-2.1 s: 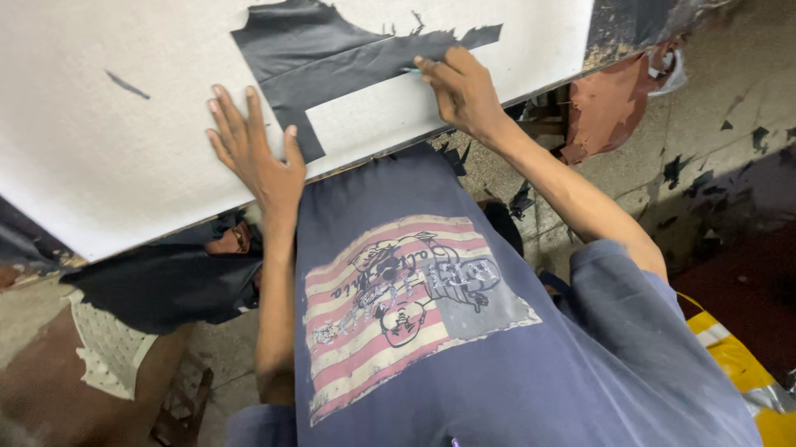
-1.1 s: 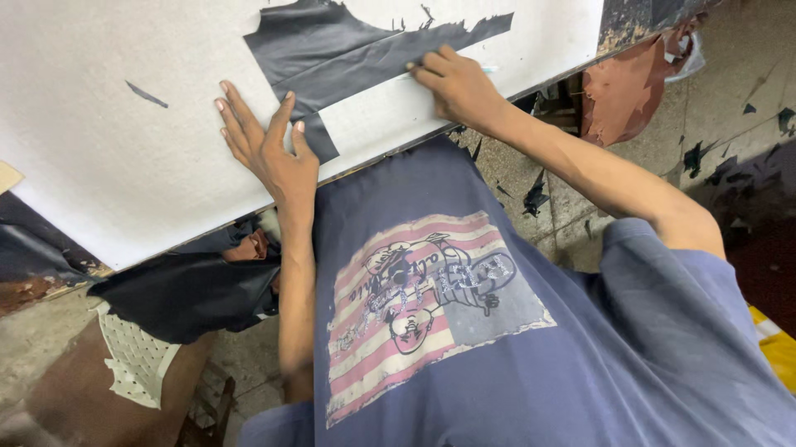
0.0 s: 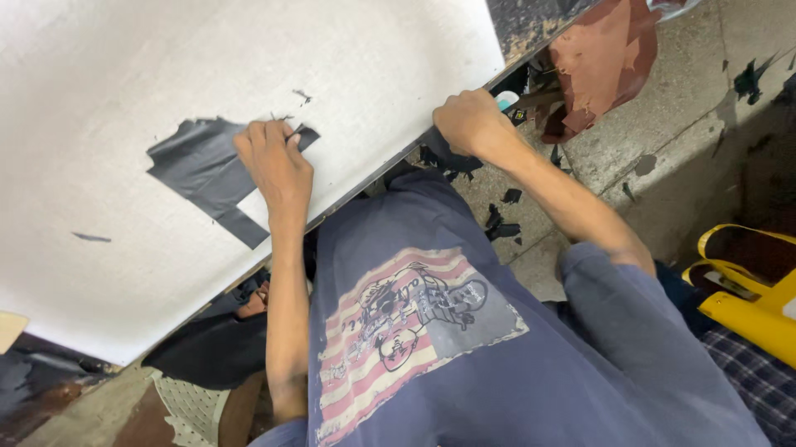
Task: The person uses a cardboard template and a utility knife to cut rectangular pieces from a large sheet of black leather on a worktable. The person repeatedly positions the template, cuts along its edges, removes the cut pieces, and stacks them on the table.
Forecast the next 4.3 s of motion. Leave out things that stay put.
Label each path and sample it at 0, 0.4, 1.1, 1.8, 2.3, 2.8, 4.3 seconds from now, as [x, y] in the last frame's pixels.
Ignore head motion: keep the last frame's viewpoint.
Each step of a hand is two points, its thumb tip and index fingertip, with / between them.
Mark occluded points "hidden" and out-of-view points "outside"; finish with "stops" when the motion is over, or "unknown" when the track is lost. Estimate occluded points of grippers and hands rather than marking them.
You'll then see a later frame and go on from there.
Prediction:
teal utility knife: [504, 102] [446, 93] [552, 28] outside outside stops
black leather strip: [264, 161] [414, 115] outside hidden hidden hidden hidden
left hand: [300, 138]/[295, 129] [410, 106]/[396, 92] [186, 203]/[176, 200] [335, 290]/[323, 284] [380, 178]/[370, 175] [414, 102]/[408, 90] outside
right hand: [450, 135]/[443, 130] [424, 90]/[424, 87] [549, 11]/outside outside outside outside outside

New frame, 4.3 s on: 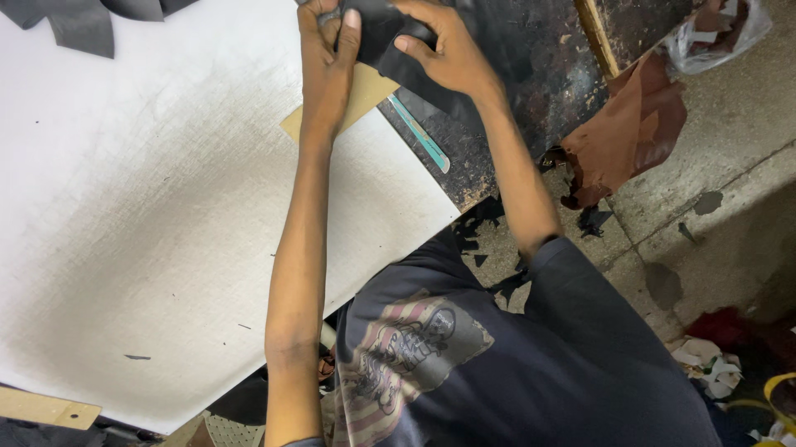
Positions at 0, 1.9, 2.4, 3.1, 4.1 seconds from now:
bunch of black leather strips: [388, 37] [263, 401] outside [289, 381] [258, 330]
left hand: [353, 21]/[345, 9] [263, 392]/[238, 392] outside/[288, 446] [281, 402]/[282, 408] [239, 358]/[212, 348]

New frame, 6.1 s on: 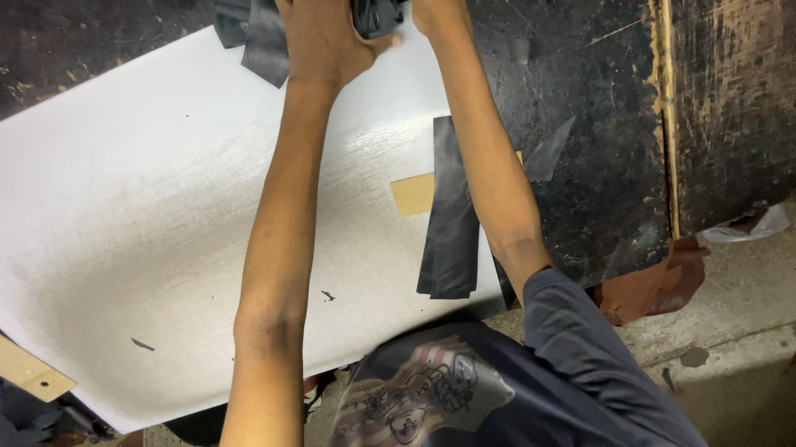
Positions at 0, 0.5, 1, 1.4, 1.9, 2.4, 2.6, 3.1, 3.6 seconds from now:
pile of black leather pieces: hidden hidden outside [332, 70] [275, 250] [186, 331] [184, 330] stops
large black leather panel: hidden hidden hidden hidden hidden [151, 387] [149, 383] [120, 427] [275, 359]

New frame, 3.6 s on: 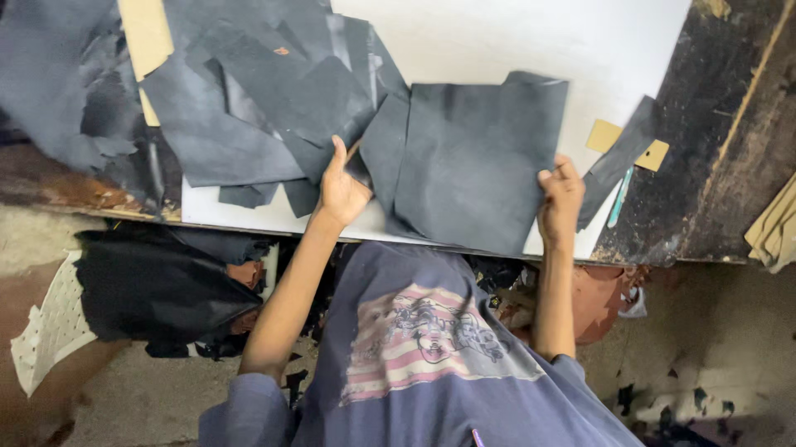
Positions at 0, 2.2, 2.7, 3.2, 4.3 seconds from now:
bunch of black leather strips: [618, 159] [618, 159] [618, 159] [618, 159] [555, 190]
large black leather panel: [470, 161] [491, 109] [482, 102] [466, 104] [464, 121]
left hand: [339, 149]/[370, 143] [431, 224]/[429, 217] [431, 224]/[429, 218] [418, 218]/[416, 212] [504, 228]/[499, 184]

